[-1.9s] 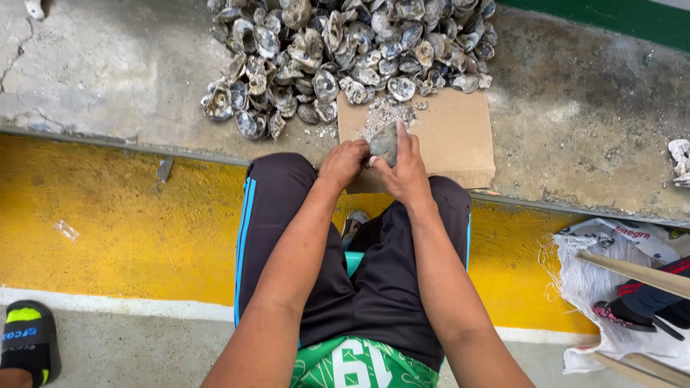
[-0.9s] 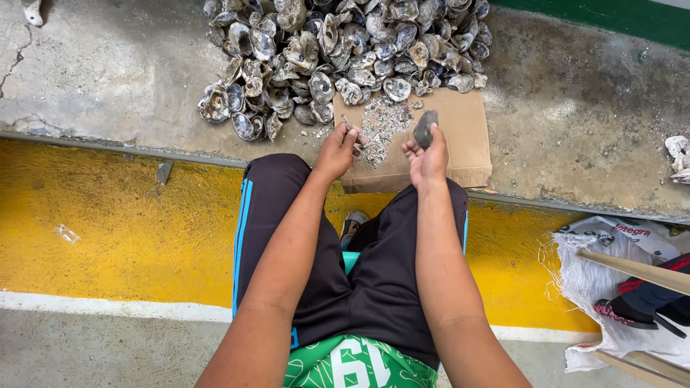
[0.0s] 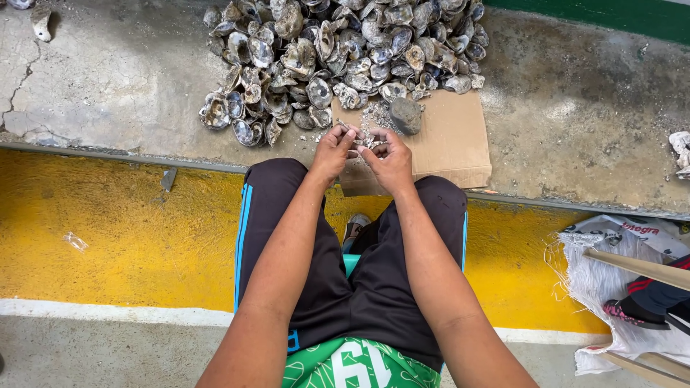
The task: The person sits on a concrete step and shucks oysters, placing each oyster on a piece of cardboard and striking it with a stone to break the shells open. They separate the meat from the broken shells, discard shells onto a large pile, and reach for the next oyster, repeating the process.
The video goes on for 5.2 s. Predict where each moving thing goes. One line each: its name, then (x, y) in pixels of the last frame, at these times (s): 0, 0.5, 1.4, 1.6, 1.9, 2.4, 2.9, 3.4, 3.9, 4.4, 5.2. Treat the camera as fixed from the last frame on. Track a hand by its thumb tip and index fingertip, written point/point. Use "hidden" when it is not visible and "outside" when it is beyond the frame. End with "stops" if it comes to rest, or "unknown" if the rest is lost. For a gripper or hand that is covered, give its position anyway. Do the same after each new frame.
small oyster shell: (363, 141) (361, 145) (362, 138) (350, 128) (347, 122) (345, 119) (339, 120) (337, 116) (339, 114) (237, 81) hidden
metal nail: (344, 126) (349, 132) (376, 145) (380, 146) (379, 147) (378, 147) (375, 147) (374, 148) (371, 146) (373, 147) (366, 148)
left hand: (353, 131)/(357, 135) (349, 127)/(353, 130) (356, 138)/(344, 140) (348, 128)/(335, 135) (342, 122)/(330, 130) (340, 120)/(325, 128) (336, 122)/(326, 124) (334, 120)/(319, 125) (331, 117)/(317, 125) (233, 75)/(225, 90) (209, 110)/(211, 116)
right hand: (360, 149)/(369, 132) (360, 153)/(370, 139) (359, 156)/(370, 126) (363, 150)/(374, 124) (363, 150)/(371, 127) (361, 149)/(365, 135) (360, 149)/(362, 137) (359, 151)/(361, 139) (358, 149)/(360, 139) (357, 151)/(358, 140) (351, 154)/(352, 143)

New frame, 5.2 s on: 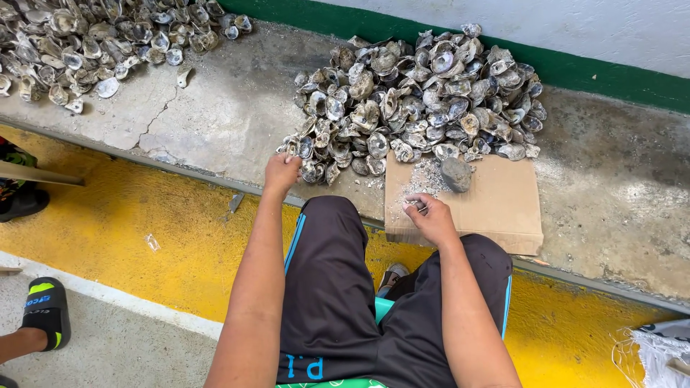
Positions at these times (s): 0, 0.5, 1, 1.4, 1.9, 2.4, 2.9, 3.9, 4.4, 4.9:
white oyster shell: (402, 151) (402, 151) (402, 151) (402, 151) (402, 151) (402, 151) (402, 151) (410, 159) (404, 187) (404, 189)
metal nail: (418, 204) (416, 205) (413, 204) (414, 204) (414, 203) (413, 207) (416, 200) (425, 199) (444, 187) (432, 192)
left hand: (296, 161)/(296, 165) (297, 160)/(296, 163) (296, 157)/(292, 159) (309, 170)/(307, 171) (357, 155)/(361, 159) (407, 212)/(395, 216) (398, 199)/(399, 206) (397, 170)/(397, 162) (398, 193)/(398, 190) (401, 193)/(395, 185)
right hand: (404, 207)/(406, 198) (402, 208)/(404, 200) (401, 207)/(402, 199) (402, 207)/(403, 199) (401, 206)/(403, 200) (405, 208)/(406, 196) (407, 204)/(406, 191) (413, 195)/(417, 200) (435, 184)/(435, 187) (423, 190)/(425, 192)

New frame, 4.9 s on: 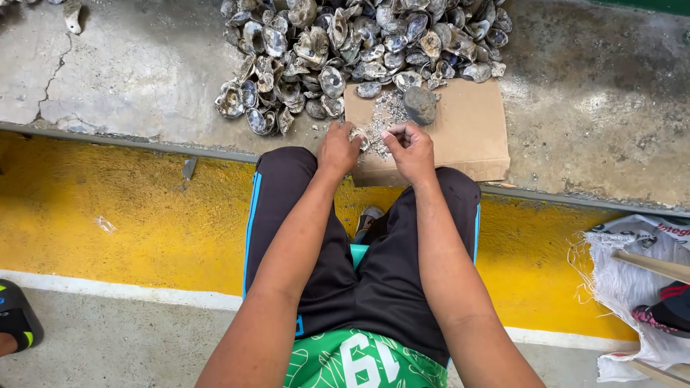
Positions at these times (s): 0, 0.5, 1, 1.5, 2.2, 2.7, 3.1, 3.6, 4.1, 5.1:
gray stone: (419, 105) (419, 105) (419, 105) (419, 105) (419, 105) (419, 105) (419, 105) (417, 100) (404, 115) (384, 131)
white oyster shell: (361, 140) (362, 141) (365, 144) (371, 146) (373, 150) (376, 153) (377, 145) hidden hidden hidden
metal nail: (395, 135) (391, 135) (386, 136) (384, 137) (374, 140) (374, 142) (374, 133) (376, 137) (374, 134) (365, 136)
left hand: (361, 137)/(353, 127) (362, 144)/(356, 122) (366, 156)/(364, 136) (372, 157)/(365, 136) (371, 148)/(375, 140) (363, 149)/(368, 151) (365, 150)/(371, 150) (370, 144)/(377, 139) (370, 143)/(377, 138) (365, 147)/(373, 142)
right hand: (384, 133)/(386, 134) (381, 136)/(384, 137) (379, 136)/(382, 137) (380, 135)/(383, 136) (375, 138)/(380, 139) (375, 139)/(383, 142) (374, 140)/(382, 137) (402, 116)/(420, 84) (388, 126)/(404, 88) (375, 150)/(375, 115)

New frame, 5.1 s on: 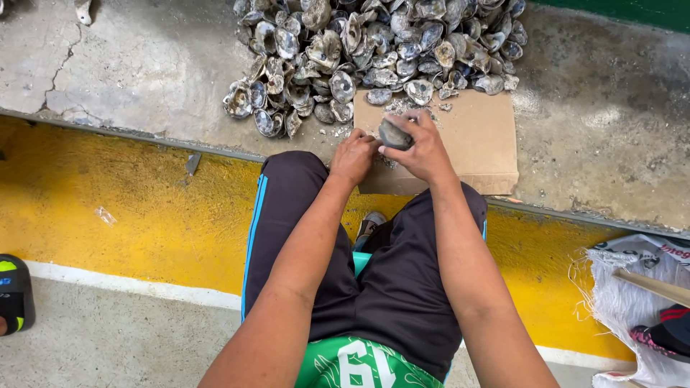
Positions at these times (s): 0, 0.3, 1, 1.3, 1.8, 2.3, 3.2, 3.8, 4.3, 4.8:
gray stone: (395, 134) (417, 121) (405, 130) (391, 136) (417, 126) stops
metal nail: (372, 136) (379, 134) hidden hidden hidden (376, 125) (394, 135) (407, 142) stops
left hand: (372, 147)/(380, 143) (381, 146)/(380, 141) (375, 145)/(382, 139) (371, 149)/(378, 142) (380, 146)/(378, 139) (384, 133)/(381, 132) (391, 143)/(394, 141) (384, 140)/(385, 133) stops
right hand: (382, 153)/(386, 117) (394, 135)/(413, 97) (384, 141)/(401, 107) (378, 158)/(381, 120) (404, 144)/(419, 108) (397, 129)/(398, 119) (422, 158)/(420, 157) (419, 152)/(417, 154) (423, 146)/(422, 149) (426, 146)/(423, 150)

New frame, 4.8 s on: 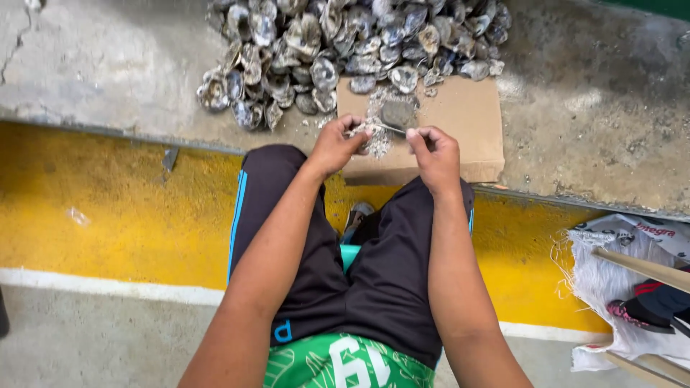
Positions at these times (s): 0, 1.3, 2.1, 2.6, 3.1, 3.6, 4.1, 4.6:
left hand: (370, 129)/(368, 120) (378, 138)/(378, 122) (381, 140)/(383, 119) (371, 131)/(367, 114) (378, 136)/(375, 118) (377, 143)/(382, 123) (374, 132)/(374, 114) (379, 138)/(381, 120)
right hand: (412, 132)/(409, 137) (392, 138)/(393, 125) (393, 139)/(396, 129) (391, 140)/(395, 130) (391, 133)/(396, 126) (388, 141)/(389, 137) (390, 137)/(397, 127) (389, 137)/(393, 127)

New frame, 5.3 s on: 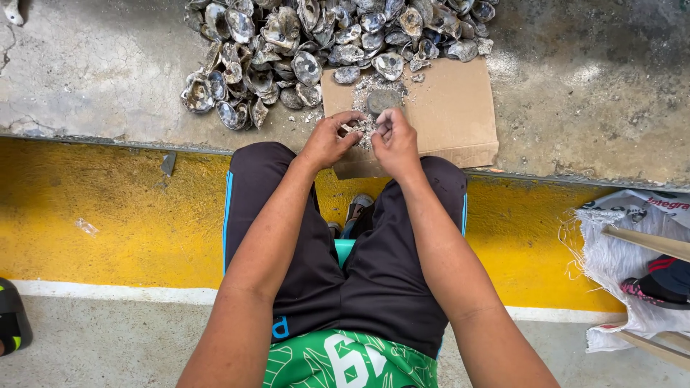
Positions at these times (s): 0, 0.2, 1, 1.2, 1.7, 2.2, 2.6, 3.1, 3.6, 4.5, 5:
white oyster shell: (363, 127) (364, 128) (354, 110) (356, 109) (367, 107) (371, 109) (371, 114) (343, 142) (249, 18) hidden hidden
metal nail: (379, 126) (379, 126) (396, 110) (395, 110) (393, 110) (393, 109) (390, 112) (393, 115) (392, 115) (387, 118) (385, 121)
left hand: (363, 136)/(366, 117) (363, 136)/(365, 116) (356, 118)/(352, 98) (358, 117)/(356, 97) (362, 125)/(365, 123) (363, 126)/(369, 122) (363, 126)/(368, 120) (349, 134)/(352, 114) (234, 63)/(218, 61) (273, 66)/(267, 65) (291, 101)/(283, 77)
right hand: (375, 134)/(378, 124) (374, 132)/(379, 122) (385, 114)/(390, 104) (384, 113)/(390, 102) (383, 114)/(388, 102) (383, 116)/(387, 104) (381, 118)/(384, 107) (381, 118)/(386, 107) (383, 117)/(386, 109) (377, 122)/(380, 115) (376, 123)/(380, 117)

